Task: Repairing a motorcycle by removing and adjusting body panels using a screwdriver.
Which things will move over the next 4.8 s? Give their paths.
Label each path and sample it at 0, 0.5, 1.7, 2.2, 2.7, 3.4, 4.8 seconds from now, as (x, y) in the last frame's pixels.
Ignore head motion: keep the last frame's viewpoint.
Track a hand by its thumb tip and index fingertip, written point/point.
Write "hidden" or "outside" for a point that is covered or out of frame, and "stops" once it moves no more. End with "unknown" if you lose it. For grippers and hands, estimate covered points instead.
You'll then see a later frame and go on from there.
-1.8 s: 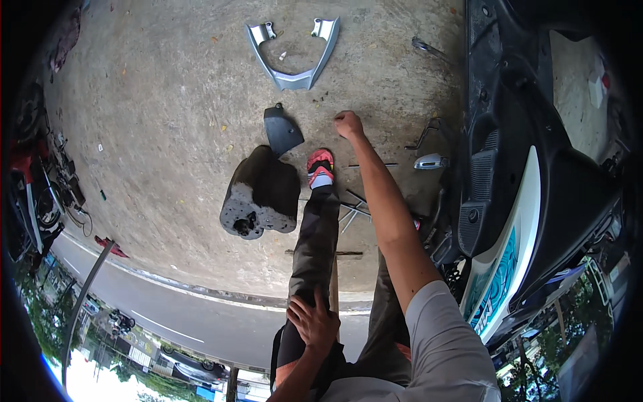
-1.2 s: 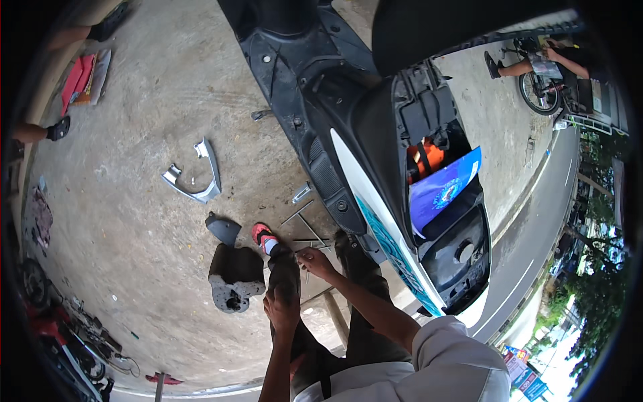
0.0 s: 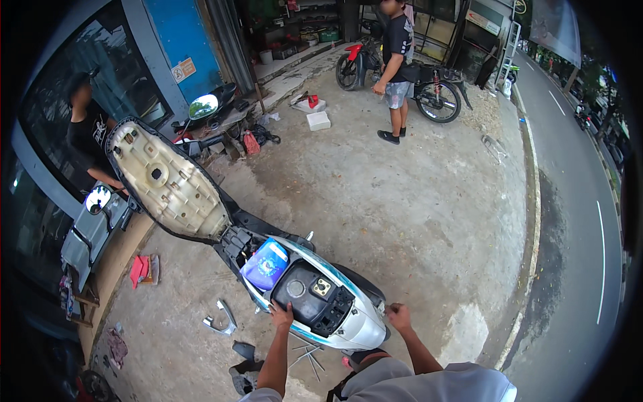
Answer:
long green-handled screwdriver: hidden hidden hidden (389, 251) (402, 296) (406, 342) (390, 314)
left hand: (292, 305)/(270, 299) (300, 309)/(281, 309) (313, 332)/(288, 340) (291, 307)/(278, 313) (353, 318)/(335, 319) (409, 338)/(390, 338) (392, 307)/(386, 307)
right hand: (387, 307)/(388, 312) (391, 305)/(392, 303) (323, 276)/(323, 273) (394, 251)/(396, 251) (405, 302)/(408, 300) (421, 345)/(420, 341) (408, 309)/(403, 313)

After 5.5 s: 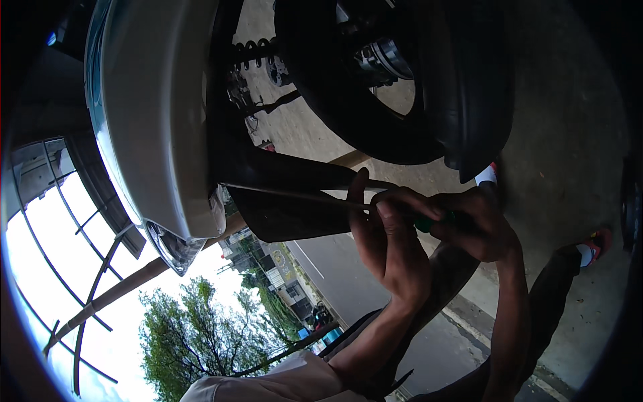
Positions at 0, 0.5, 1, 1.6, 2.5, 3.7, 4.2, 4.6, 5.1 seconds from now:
long green-handled screwdriver: (352, 205) (336, 206) (320, 192) (355, 164) (345, 155) (336, 160) stops
left hand: (379, 210)/(356, 169) (371, 208)/(344, 169) (381, 189)/(348, 159) (379, 186)/(371, 158) (366, 171)/(334, 151) (370, 178)/(331, 159) (368, 176)/(328, 159) (371, 188)/(356, 160) (380, 180)/(393, 167)
right hand: (426, 232)/(417, 215) (417, 229)/(408, 213) (426, 215)/(410, 189) (426, 201)/(409, 183) (412, 181)/(418, 187) (418, 189)/(411, 189) (414, 185)/(402, 184) (411, 183)/(407, 195) (420, 191)/(402, 157)

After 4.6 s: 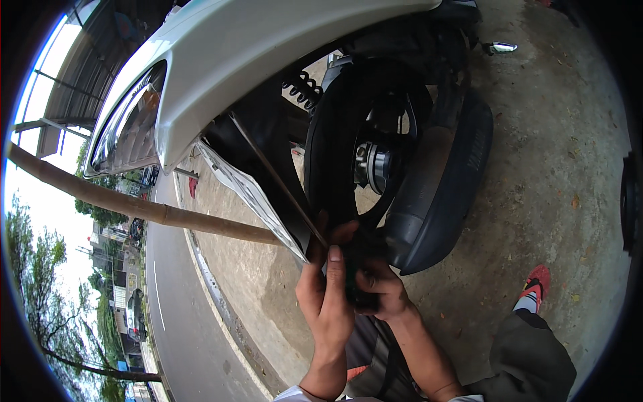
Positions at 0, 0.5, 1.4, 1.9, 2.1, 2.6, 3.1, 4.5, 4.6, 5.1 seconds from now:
long green-handled screwdriver: (303, 213) (299, 214) (304, 215) (301, 213) (302, 220) (322, 205) (325, 216) (306, 212) (298, 213) (301, 216)
left hand: (329, 251)/(322, 222) (328, 254)/(342, 249) (373, 270)/(359, 248) (358, 273)/(349, 256) (373, 281)/(357, 263) (367, 278)/(345, 265) (343, 285)/(334, 266) (340, 249)/(334, 225) (331, 250)/(339, 240) (357, 264)/(344, 248)
right hand: (356, 269)/(341, 281) (360, 279)/(353, 246) (376, 279)/(360, 278) (369, 277)/(353, 289) (366, 296)/(355, 274) (360, 299)/(359, 276) (360, 294)/(358, 261) (356, 277)/(355, 251) (360, 280)/(358, 246) (351, 307)/(357, 269)

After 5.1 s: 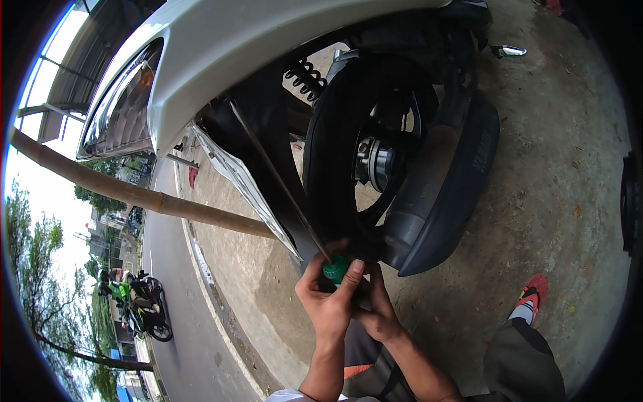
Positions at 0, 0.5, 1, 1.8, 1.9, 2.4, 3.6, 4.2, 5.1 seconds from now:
long green-handled screwdriver: (297, 209) (403, 252) (450, 315) (244, 394) (219, 378) (183, 277) (222, 157) (240, 122) (230, 133)
left hand: (353, 260)/(340, 243) (406, 304)/(404, 296) (439, 360)/(440, 353) outside outside (185, 300)/(190, 292) (214, 155)/(212, 159) (230, 124)/(235, 132) (208, 125)/(218, 131)
right hand: (345, 304)/(352, 266) (291, 111)/(291, 110) (347, 101)/(325, 114) (426, 169)/(415, 174) (413, 178)/(405, 183) (479, 277)/(469, 297) (355, 103)/(359, 104) (251, 172)/(262, 182) (204, 138)/(212, 148)

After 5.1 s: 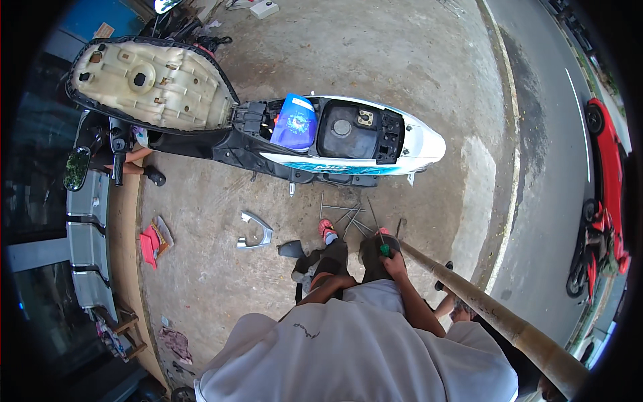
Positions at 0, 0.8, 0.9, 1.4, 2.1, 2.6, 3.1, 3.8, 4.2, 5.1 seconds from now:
long green-handled screwdriver: (379, 231) (392, 279) (394, 274) (390, 195) (393, 174) (398, 170) (404, 169) (410, 167) stops
left hand: (363, 281)/(361, 280) (365, 328)/(360, 327) (374, 319)/(370, 317) (393, 186)/(396, 178) (405, 168)/(405, 157) (405, 163)/(405, 155) (410, 165)/(406, 159) (409, 171)/(409, 172) (411, 174)/(411, 173) (414, 170)/(414, 167)
right hand: (384, 255)/(387, 250) (390, 290)/(390, 291) (390, 287)/(390, 287) (389, 214)/(384, 207) (396, 189)/(383, 185) (400, 184)/(389, 179) (409, 180)/(395, 180) (412, 184)/(404, 185) (415, 187)/(409, 183) (420, 191)/(415, 182)

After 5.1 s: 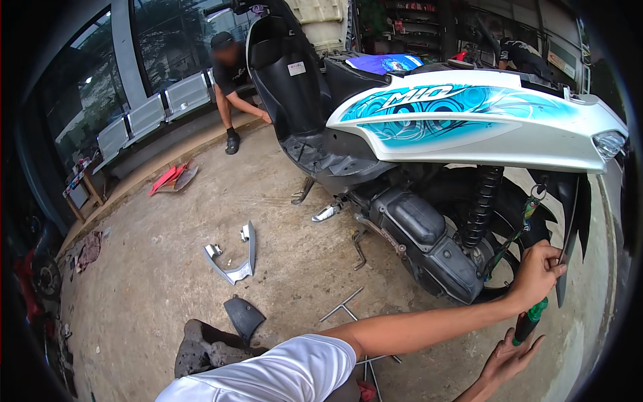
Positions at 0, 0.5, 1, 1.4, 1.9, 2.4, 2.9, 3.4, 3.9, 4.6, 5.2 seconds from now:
long green-handled screwdriver: (558, 264) (568, 255) (549, 278) (460, 364) (424, 378) (418, 388) (421, 383) (421, 383) (421, 383) hidden hidden
left hand: (559, 265)/(561, 259) (569, 230)/(573, 230) (524, 276)/(527, 280) (304, 292)/(303, 297) (254, 265)/(246, 267) (325, 295)/(326, 295) outside (111, 344)/(133, 352) (335, 107)/(335, 151) (370, 134)/(373, 164) (333, 124)/(345, 166)
right hand: (542, 336)/(536, 319) (536, 322)/(524, 313) (521, 331)/(517, 327) (444, 387)/(439, 386) (418, 399)/(416, 400) outside outside outside (554, 177)/(565, 244) (542, 180)/(560, 242) (546, 184)/(567, 256)

